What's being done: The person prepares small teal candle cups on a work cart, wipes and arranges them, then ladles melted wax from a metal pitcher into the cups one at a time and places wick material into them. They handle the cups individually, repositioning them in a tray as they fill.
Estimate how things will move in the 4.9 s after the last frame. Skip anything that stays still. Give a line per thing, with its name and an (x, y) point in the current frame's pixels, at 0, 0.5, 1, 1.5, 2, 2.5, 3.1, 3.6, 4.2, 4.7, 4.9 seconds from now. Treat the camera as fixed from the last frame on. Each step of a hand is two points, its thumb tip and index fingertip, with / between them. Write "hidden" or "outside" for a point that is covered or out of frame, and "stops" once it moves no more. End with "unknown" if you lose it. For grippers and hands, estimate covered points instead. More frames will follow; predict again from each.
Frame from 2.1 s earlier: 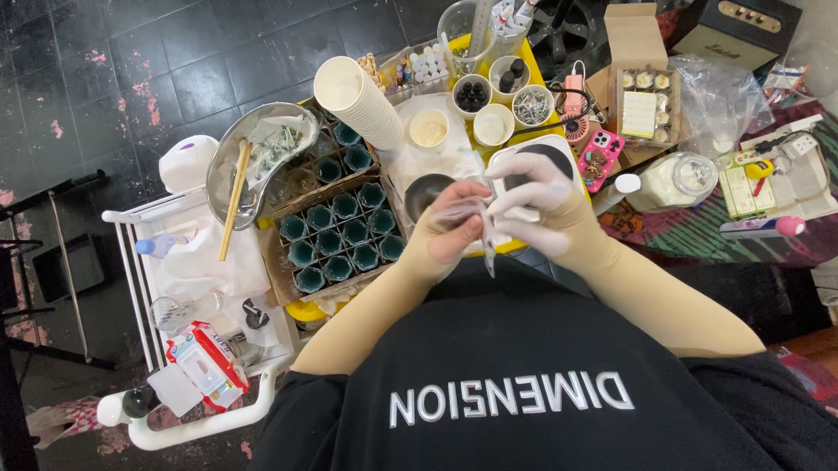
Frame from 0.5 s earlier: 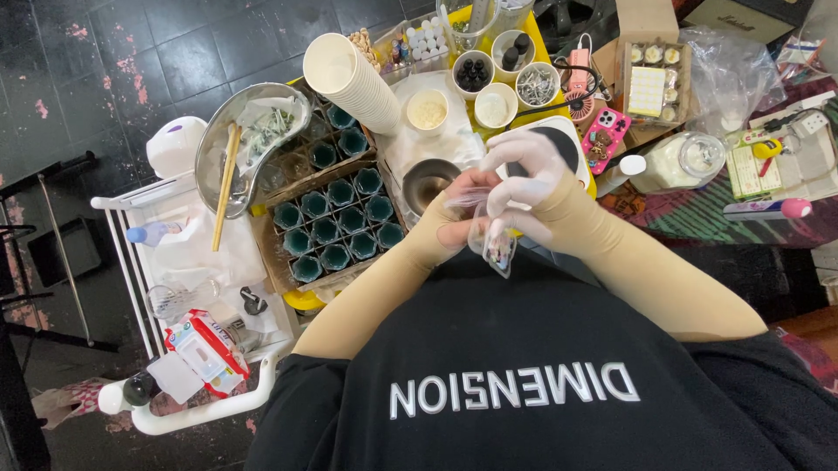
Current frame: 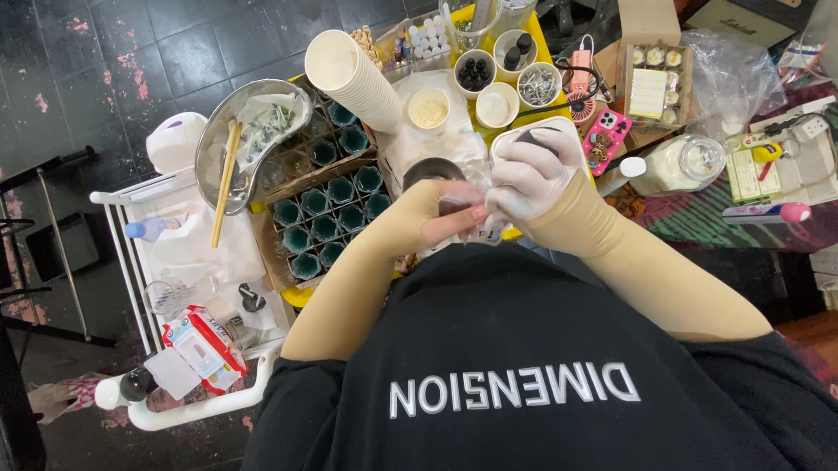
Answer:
small clear plastic bag: (482, 218) (489, 221) (503, 223) (484, 201) (499, 211) (483, 199) (474, 171) hidden hidden hidden hidden
left hand: (483, 215)/(489, 214) (485, 210)/(495, 214) (489, 219)/(482, 208) (484, 198)/(480, 204) (489, 196)/(487, 203) (494, 223)/(502, 176) (497, 199)/(498, 156) (489, 130)/(483, 96) (482, 122)/(479, 98) (487, 99)/(488, 95) (494, 106)/(491, 94)
right hand: (496, 211)/(493, 198) (489, 224)/(496, 199) (502, 220)/(503, 201) (490, 212)/(493, 184) (498, 220)/(510, 200) (496, 208)/(511, 194) (505, 178)/(498, 155) (572, 136)/(556, 138) (573, 138)/(552, 143) (563, 147)/(540, 152) (559, 151)/(537, 158)

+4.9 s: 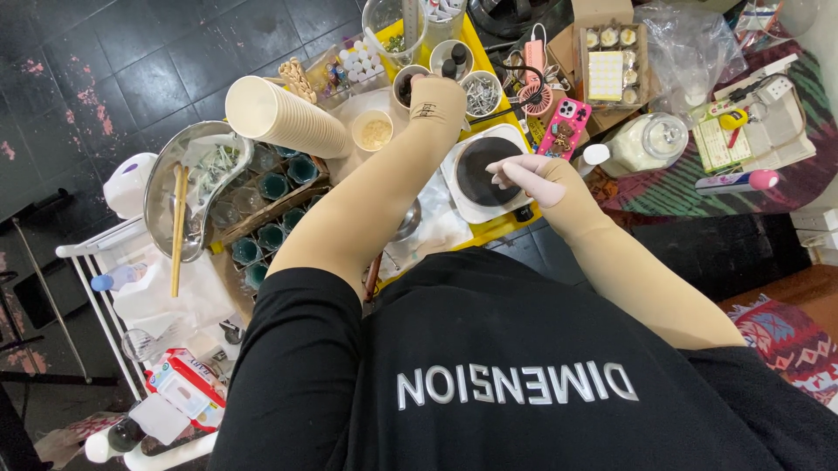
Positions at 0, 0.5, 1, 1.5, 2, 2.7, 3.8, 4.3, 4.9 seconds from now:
small clear plastic bag: hidden hidden hidden (432, 101) (432, 189) (412, 267) (301, 434) (325, 408) hidden
left hand: (453, 115)/(448, 104) (450, 105)/(450, 100) (446, 117)/(444, 101) (442, 130)/(430, 99) (402, 173)/(465, 174) (420, 278)/(415, 273) (298, 444)/(293, 442) (316, 408)/(315, 411) (313, 389)/(311, 385)
right hand: (510, 166)/(491, 172) (510, 170)/(491, 173) (510, 168)/(492, 172) (511, 168)/(494, 171) (469, 186)/(462, 155) (421, 275)/(425, 267) (264, 460)/(235, 438) (273, 414)/(264, 405) (298, 390)/(288, 390)

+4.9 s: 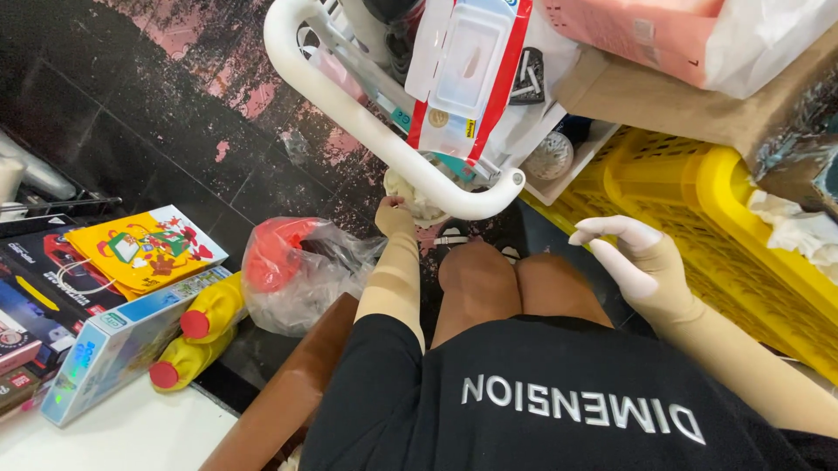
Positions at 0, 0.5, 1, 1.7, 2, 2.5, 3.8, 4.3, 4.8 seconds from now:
left hand: (399, 207)/(402, 202) (424, 212)/(400, 207) (483, 248)/(479, 246) outside outside outside outside outside outside
right hand: (596, 247)/(581, 231) (627, 248)/(612, 232) (767, 307)/(755, 287) outside outside outside outside outside outside

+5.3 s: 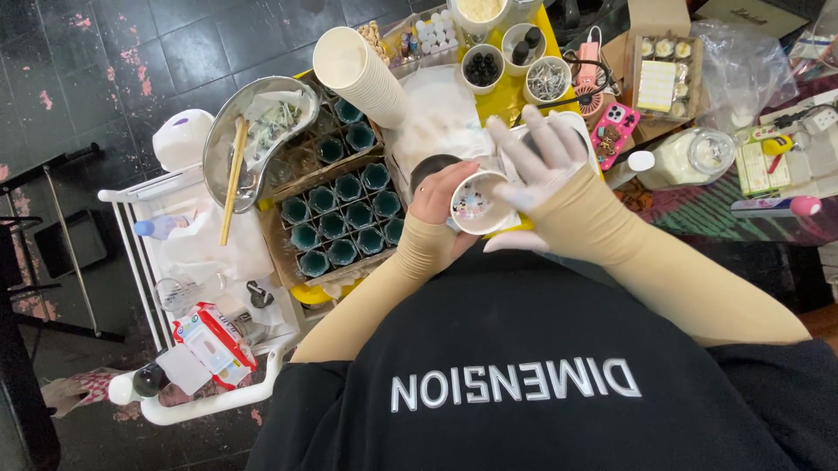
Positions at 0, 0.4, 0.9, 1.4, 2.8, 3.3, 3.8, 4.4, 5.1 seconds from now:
white paper cup for colorful beads: (482, 203) (477, 202) (478, 176) (481, 110) (417, 113) stops
tall stack of paper cups: (359, 77) (359, 77) (359, 77) (359, 77) (359, 77) (359, 77) (359, 77) (359, 77) (414, 78)
steel pitcher with wooden handle: (433, 174) (433, 174) (433, 174) (433, 174) (433, 174) (433, 174) (430, 172) (396, 187) (396, 187)
left hand: (482, 223)/(470, 165) (483, 228)/(467, 168) (491, 228)/(415, 155) (398, 233)/(315, 206) (382, 250)/(373, 225) (232, 230)/(201, 218) (236, 207)/(204, 199) (308, 164)/(280, 136) (384, 132)/(366, 69)
right hand: (492, 248)/(494, 189) (481, 245)/(473, 191) (483, 207)/(482, 147) (483, 137)/(491, 85) (451, 182)/(458, 168) (399, 213)/(402, 207) (406, 265)/(413, 250) (334, 151)/(344, 75) (398, 101)/(419, 88)

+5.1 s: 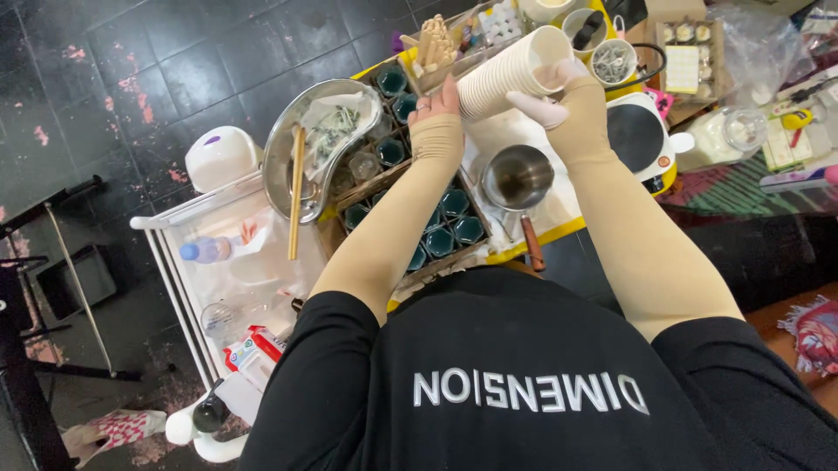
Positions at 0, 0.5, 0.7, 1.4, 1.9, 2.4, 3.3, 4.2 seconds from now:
tall stack of paper cups: (511, 75) (516, 55) (513, 51) (526, 46) stops
left hand: (461, 133)/(448, 72) (491, 91)/(478, 59) (473, 68)/(484, 65) (454, 205)/(443, 174) (351, 207)/(345, 204) (328, 121)/(327, 119) (333, 123)/(335, 119) (320, 108)/(317, 104)
right hand: (513, 96)/(532, 82) (508, 90)/(542, 67) (504, 85)/(534, 58) (511, 65)/(553, 9) (546, 150)/(580, 113) (534, 225)/(539, 202) (528, 229)/(531, 205) (525, 228)/(527, 206)

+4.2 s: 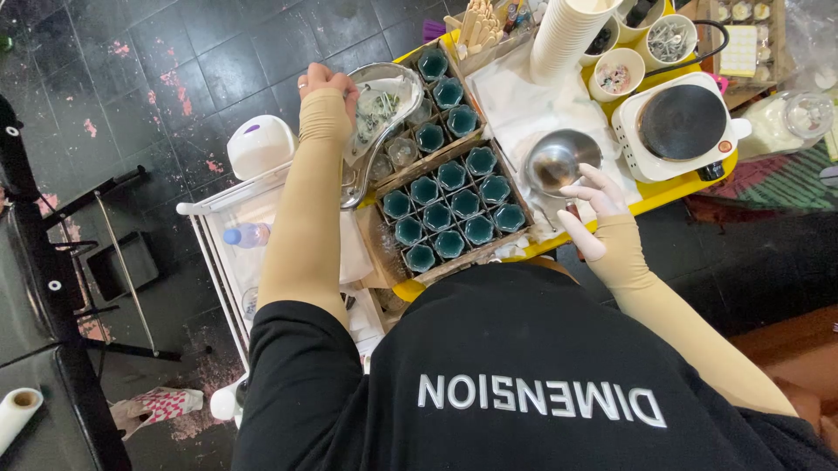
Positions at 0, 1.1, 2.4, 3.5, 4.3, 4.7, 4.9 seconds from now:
small candle wick: hidden (348, 89) (445, 194) (474, 207) (487, 205) stops
left hand: (355, 95)/(352, 91) (362, 89)/(355, 87) (405, 154)/(403, 152) (480, 228)/(469, 201) (482, 222)/(473, 209) (477, 214)/(470, 200) (478, 214)/(471, 198)
right hand: (563, 217)/(565, 194) (553, 217)/(553, 194) (463, 209)/(461, 205) (494, 207)/(486, 206) (493, 213)/(498, 194) (496, 225)/(497, 204) (498, 232)/(500, 209)

